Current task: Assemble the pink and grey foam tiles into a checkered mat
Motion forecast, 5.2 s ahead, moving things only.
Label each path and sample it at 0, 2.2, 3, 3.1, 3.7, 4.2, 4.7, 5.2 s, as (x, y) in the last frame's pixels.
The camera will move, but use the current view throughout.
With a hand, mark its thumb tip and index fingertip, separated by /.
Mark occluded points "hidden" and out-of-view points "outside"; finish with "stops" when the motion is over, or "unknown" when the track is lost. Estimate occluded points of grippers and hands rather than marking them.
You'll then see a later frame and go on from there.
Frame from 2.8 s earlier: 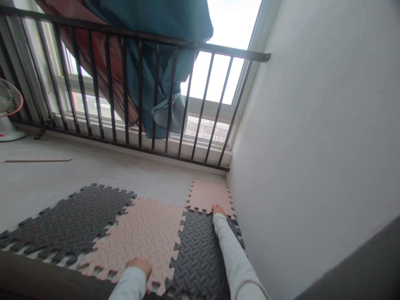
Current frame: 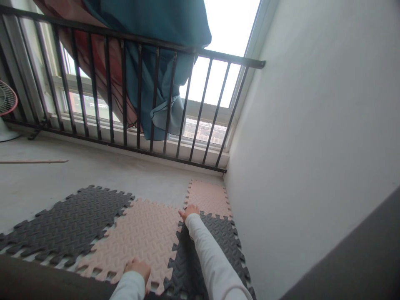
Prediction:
grey foam tile: (74, 221) (88, 205) (167, 186) stops
left hand: (143, 295)/(146, 275) (98, 225)/(97, 224) (181, 203)/(181, 203) (182, 204)/(182, 204) (184, 207)/(184, 206) (184, 207)/(184, 209) (184, 214)/(182, 205) (173, 213)/(170, 205)
right hand: (179, 214)/(188, 208) (205, 228)/(211, 211) stops

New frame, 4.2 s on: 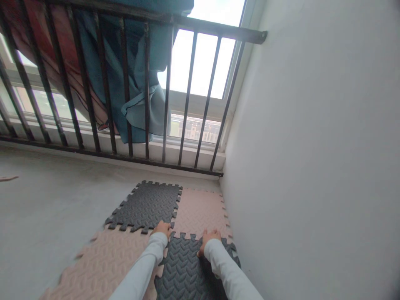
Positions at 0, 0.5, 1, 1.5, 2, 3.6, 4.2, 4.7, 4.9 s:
left hand: (170, 229)/(170, 230) (170, 240)/(169, 226) (155, 239)/(153, 227) (141, 237)/(143, 225) (118, 229)/(118, 222) (133, 281)/(131, 245) stops
right hand: (197, 259)/(206, 228) (197, 259)/(206, 229) (199, 258)/(206, 229) (200, 259)/(206, 229) (199, 259)/(206, 229) (180, 194)/(178, 193) (174, 195)/(180, 190) (177, 192)/(179, 186) (184, 194)/(181, 189)

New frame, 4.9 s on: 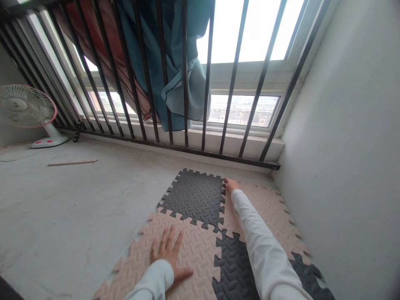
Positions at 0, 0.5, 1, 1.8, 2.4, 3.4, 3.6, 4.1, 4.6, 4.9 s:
right hand: (229, 187)/(224, 181) (229, 195)/(223, 189) (227, 196)/(223, 192) (230, 207)/(221, 200) (232, 219)/(220, 209) (225, 249)/(216, 244) (225, 270)/(218, 255) (215, 278)/(214, 247) outside outside

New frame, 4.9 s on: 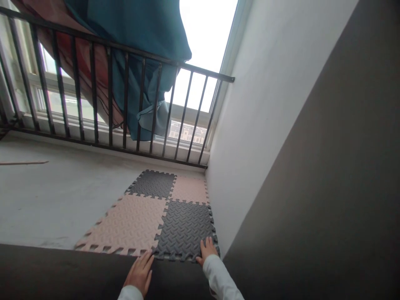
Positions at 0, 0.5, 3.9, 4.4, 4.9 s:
grey foam tile: (152, 184) (152, 184) (132, 218) (128, 221) (124, 222)
pink foam tile: (127, 223) (127, 223) hidden hidden outside
right hand: (196, 261)/(200, 241) (194, 257)/(198, 240) (139, 254)/(144, 242) (151, 239)/(149, 235) (161, 234)/(161, 225)

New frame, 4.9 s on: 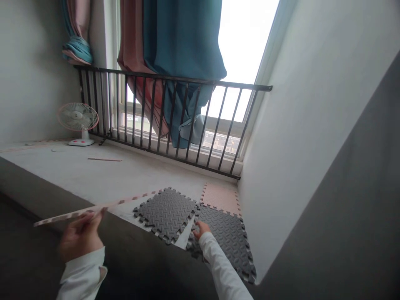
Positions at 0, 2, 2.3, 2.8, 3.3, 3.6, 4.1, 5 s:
pink foam tile: (97, 209) (167, 210) (167, 211) (167, 211) (167, 211) (167, 211) (164, 211) (164, 214)
left hand: (100, 213)/(95, 212) (171, 240)/(169, 242) (169, 238)/(168, 241) (170, 236)/(169, 240) (170, 240)/(170, 240) (170, 240)/(171, 238) (165, 240)/(164, 239) (163, 243)/(163, 243)

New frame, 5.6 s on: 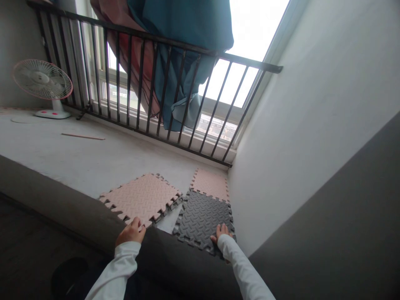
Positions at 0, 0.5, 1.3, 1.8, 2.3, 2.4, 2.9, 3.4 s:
pink foam tile: (141, 198) (114, 198) (119, 200) (128, 198) (124, 199) stops
left hand: (142, 225)/(141, 227) (130, 221)/(127, 224) (136, 227)/(137, 224) (138, 225)/(137, 226) (138, 223)/(137, 224) (138, 223)/(137, 224) (137, 224)/(137, 225) (154, 230)/(156, 221)

